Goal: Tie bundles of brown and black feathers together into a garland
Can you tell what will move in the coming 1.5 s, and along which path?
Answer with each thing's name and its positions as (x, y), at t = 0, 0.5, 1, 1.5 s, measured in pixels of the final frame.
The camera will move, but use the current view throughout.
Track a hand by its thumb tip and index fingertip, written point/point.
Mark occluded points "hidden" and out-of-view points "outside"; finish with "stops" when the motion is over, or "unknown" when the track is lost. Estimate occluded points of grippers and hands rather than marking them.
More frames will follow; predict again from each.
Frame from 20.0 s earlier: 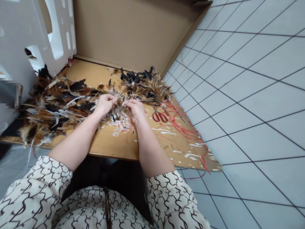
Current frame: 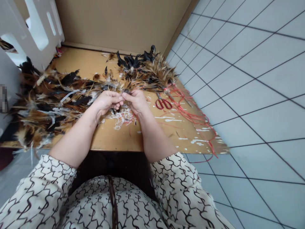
left hand: (127, 98)/(122, 101) (126, 100)/(123, 101) (124, 99)/(121, 100) (122, 91)/(118, 94)
right hand: (120, 93)/(123, 97) (121, 94)/(122, 98) (131, 82)/(132, 86) (138, 76)/(140, 82)

